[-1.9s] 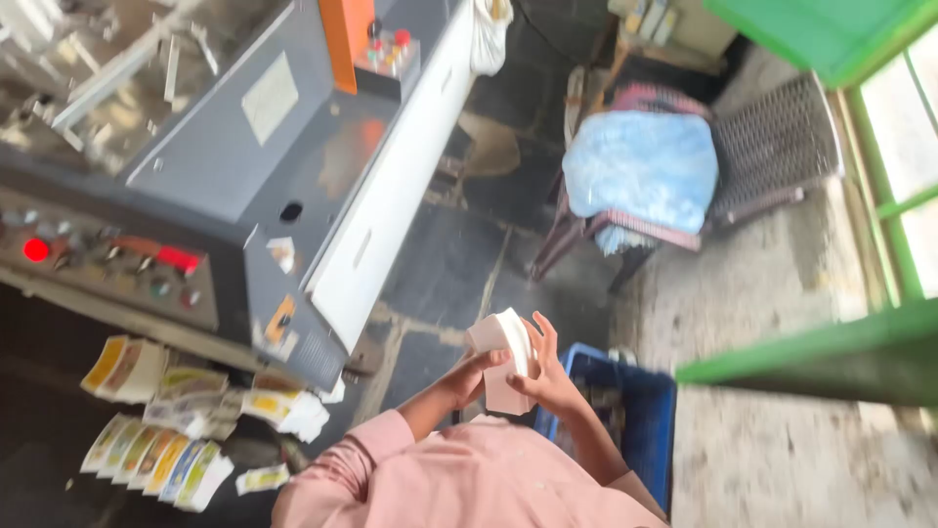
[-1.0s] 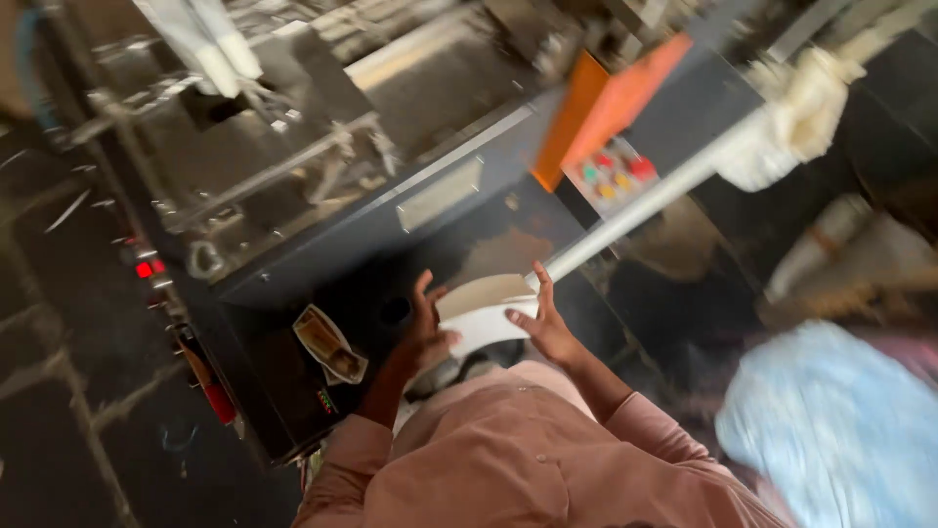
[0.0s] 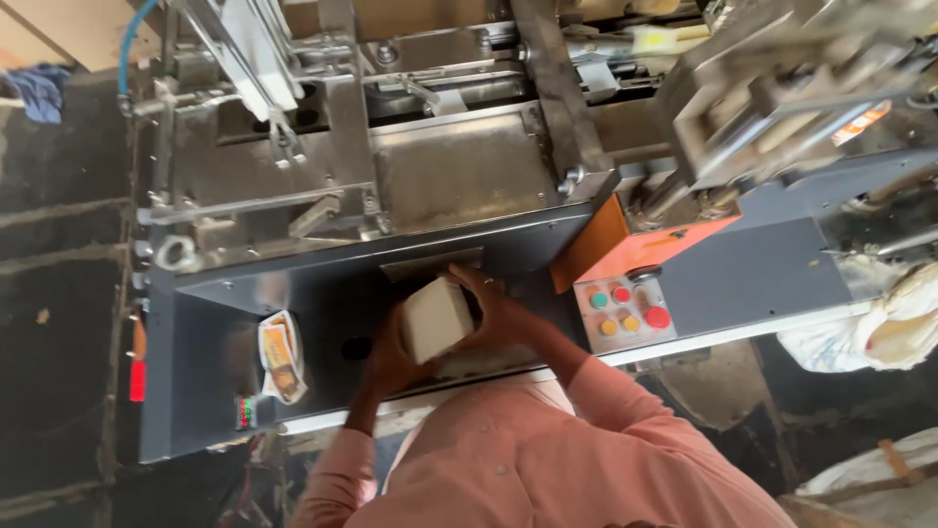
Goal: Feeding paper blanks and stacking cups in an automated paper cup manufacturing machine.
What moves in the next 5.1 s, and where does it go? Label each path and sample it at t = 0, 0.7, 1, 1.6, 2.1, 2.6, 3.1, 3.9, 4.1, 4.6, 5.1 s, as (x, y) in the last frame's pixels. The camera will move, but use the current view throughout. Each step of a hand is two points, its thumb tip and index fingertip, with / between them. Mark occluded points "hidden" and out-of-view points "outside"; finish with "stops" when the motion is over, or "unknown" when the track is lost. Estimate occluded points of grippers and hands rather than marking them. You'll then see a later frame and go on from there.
stack of white paper cup blanks: (437, 318) (446, 352) (446, 346) (469, 325) stops
small bunch of white paper blanks: hidden hidden hidden (490, 304) (530, 254) (528, 301) (536, 289) stops
small bunch of white paper blanks: hidden hidden hidden hidden hidden hidden hidden (481, 292) (533, 233) (540, 196) (550, 307)
left hand: (442, 365)/(414, 302) (431, 373)/(410, 313) (430, 345)/(408, 314) (484, 319)/(475, 275) (519, 261)/(513, 232) (517, 293)/(507, 266) (512, 290)/(497, 259) (463, 314)/(470, 270) (513, 247)/(518, 201) (519, 215)/(526, 188) (533, 313)/(522, 298)
right hand: (456, 353)/(457, 268) (478, 337)/(468, 317) (460, 354)/(456, 306) (520, 316)/(507, 274) (562, 267)/(546, 221) (550, 308)/(543, 273) (546, 293)/(549, 266) (508, 308)/(495, 266) (553, 249)/(538, 196) (564, 211)/(548, 184) (550, 313)/(559, 276)

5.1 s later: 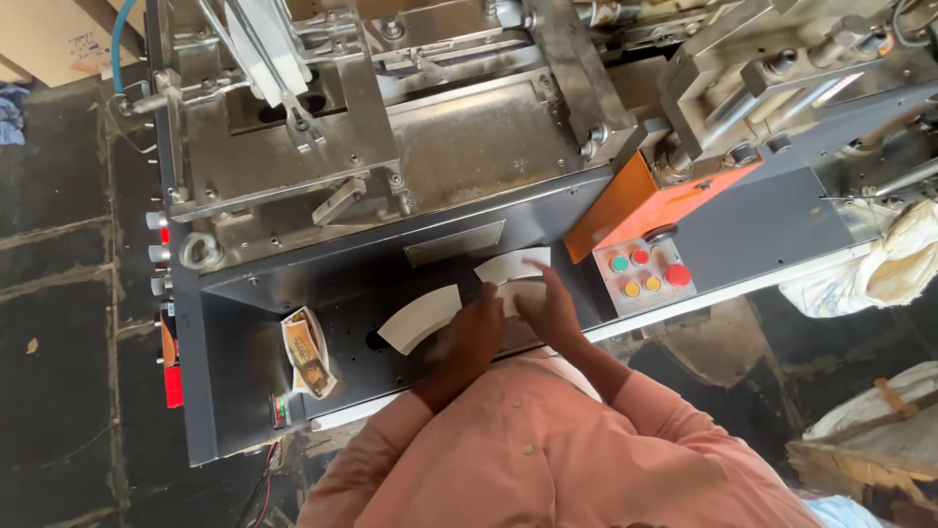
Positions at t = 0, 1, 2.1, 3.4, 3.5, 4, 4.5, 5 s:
small bunch of white paper blanks: (516, 296) (518, 265) (518, 265) hidden hidden hidden hidden hidden
small bunch of white paper blanks: hidden (469, 287) (493, 299) (464, 280) (461, 277) (461, 277) (461, 277) hidden
small bunch of white paper blanks: hidden hidden hidden (426, 279) (439, 243) (481, 215) (473, 284) (477, 274)
left hand: (501, 303)/(489, 289) (449, 305)/(442, 259) (482, 301)/(475, 283) (437, 299)/(430, 251) (447, 253)/(445, 209) (479, 234)/(475, 198) (469, 283)/(467, 267) (462, 285)/(436, 259)
right hand: (516, 302)/(523, 264) (473, 305)/(460, 267) (513, 319)/(507, 275) (470, 295)/(462, 258) (492, 250)/(479, 209) (515, 229)/(503, 187) (504, 300)/(494, 259) (505, 270)/(509, 243)

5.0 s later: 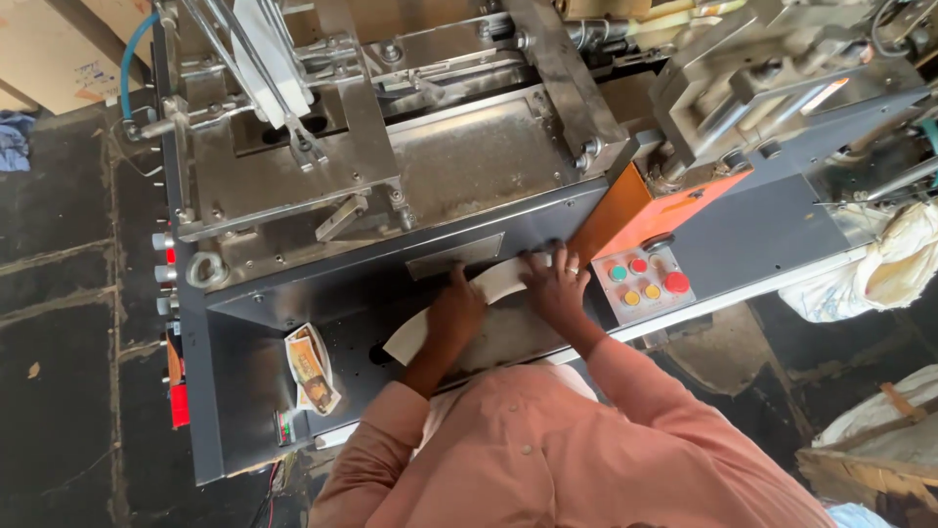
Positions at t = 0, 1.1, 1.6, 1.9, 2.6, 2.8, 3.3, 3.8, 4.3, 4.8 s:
small bunch of white paper blanks: (506, 277) (541, 274) (541, 274) (541, 274) hidden hidden hidden hidden hidden hidden
small bunch of white paper blanks: hidden (525, 239) (539, 205) (527, 279) (518, 267) (529, 280) (529, 280) (529, 280) hidden hidden
small bunch of white paper blanks: hidden hidden hidden hidden hidden (435, 313) (465, 293) (535, 228) (521, 280) (526, 281)
left hand: (484, 292)/(457, 266) (501, 256)/(492, 214) (507, 223)/(511, 196) (506, 282)/(499, 264) (430, 304)/(418, 288) (434, 339)/(408, 302) (460, 311)/(448, 265) (489, 251)/(492, 209) (509, 288)/(492, 245) (507, 299)/(480, 278)
right hand: (525, 278)/(530, 251) (538, 252)/(517, 204) (554, 227)/(540, 190) (533, 296)/(522, 258) (486, 298)/(488, 263) (438, 351)/(423, 304) (486, 309)/(471, 272) (530, 242)/(518, 199) (548, 285)/(522, 257) (531, 281)/(533, 266)

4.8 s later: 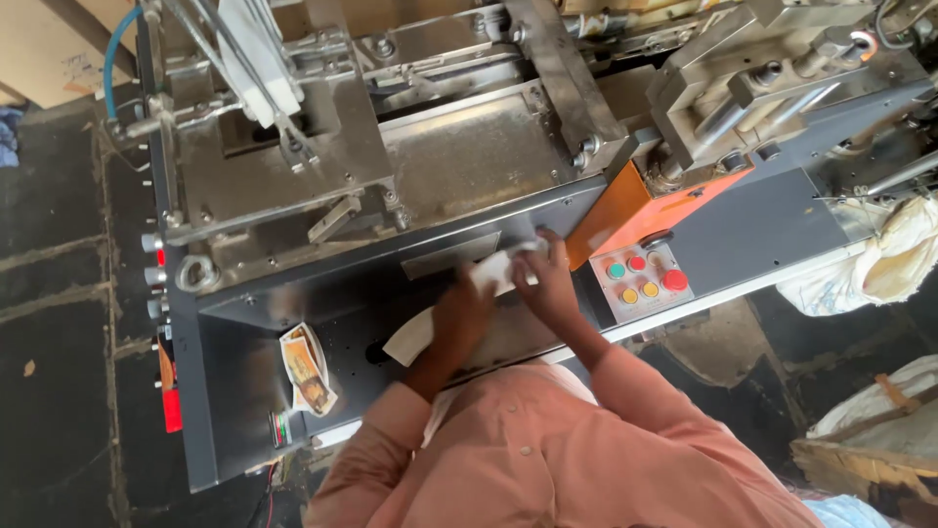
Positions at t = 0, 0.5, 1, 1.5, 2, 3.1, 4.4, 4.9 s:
small bunch of white paper blanks: hidden (440, 321) (474, 243) (491, 194) (517, 300) (500, 275) (500, 275) hidden
small bunch of white paper blanks: hidden hidden hidden hidden hidden (428, 328) (484, 328) (489, 286)
left hand: (494, 287)/(466, 267) (436, 343)/(426, 308) (454, 269)/(452, 223) (471, 216)/(472, 178) (494, 305)/(493, 293) (430, 346)/(421, 309) (473, 319)/(474, 308) (446, 309)/(436, 296)
right hand: (517, 268)/(519, 253) (455, 333)/(437, 317) (510, 254)/(484, 210) (523, 206)/(502, 167) (536, 326)/(551, 269) (446, 336)/(432, 322) (514, 331)/(522, 278) (496, 296)/(508, 267)

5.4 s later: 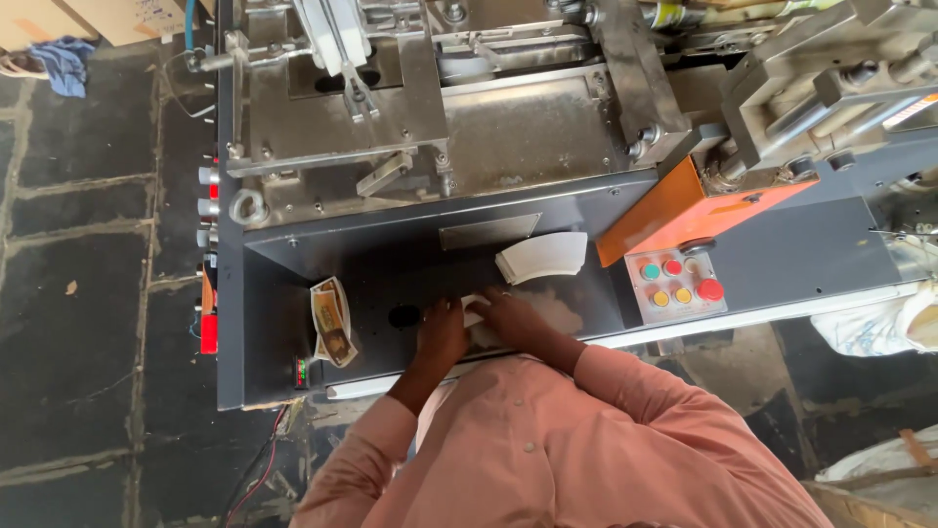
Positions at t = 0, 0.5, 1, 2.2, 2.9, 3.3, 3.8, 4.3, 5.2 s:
stack of white paper cup blanks: (478, 309) (478, 309) (478, 309) (478, 309) (478, 309) (478, 309) (478, 309) (478, 309) (539, 213)
small bunch of white paper blanks: (473, 309) (551, 204) (571, 193) (560, 243) (560, 243) (560, 243) (560, 243) hidden hidden
small bunch of white paper blanks: hidden hidden hidden (481, 311) (549, 203) (560, 182) (562, 267) (548, 210) (546, 227)
left hand: (462, 332)/(454, 296) (534, 224)/(529, 189) (546, 207)/(556, 185) (465, 334)/(467, 309) (521, 220)/(517, 183) (509, 207)/(513, 169) (509, 271)/(510, 258) (507, 226)/(478, 204) (494, 258)/(500, 224)
right hand: (487, 321)/(471, 310) (564, 229)/(551, 180) (593, 202)/(574, 173) (485, 334)/(476, 319) (558, 226)/(545, 180) (556, 205)/(541, 167) (549, 294)/(557, 248) (542, 216)/(547, 195) (544, 264)/(534, 225)

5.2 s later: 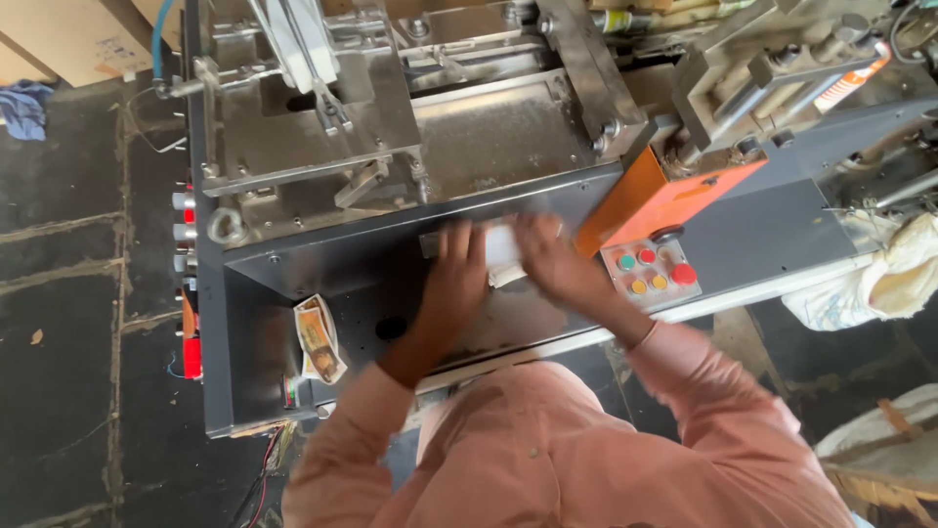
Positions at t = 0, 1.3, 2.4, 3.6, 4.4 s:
stack of white paper cup blanks: (500, 243) (547, 256) (508, 276) stops
left hand: (478, 263)/(481, 229) (517, 275)/(499, 262) (477, 331)/(469, 240) (497, 333)/(462, 262) (488, 319)/(445, 243)
right hand: (529, 265)/(516, 227) (533, 269)/(540, 237) (505, 316)/(499, 254) (479, 324)/(477, 246) (502, 317)/(490, 242)

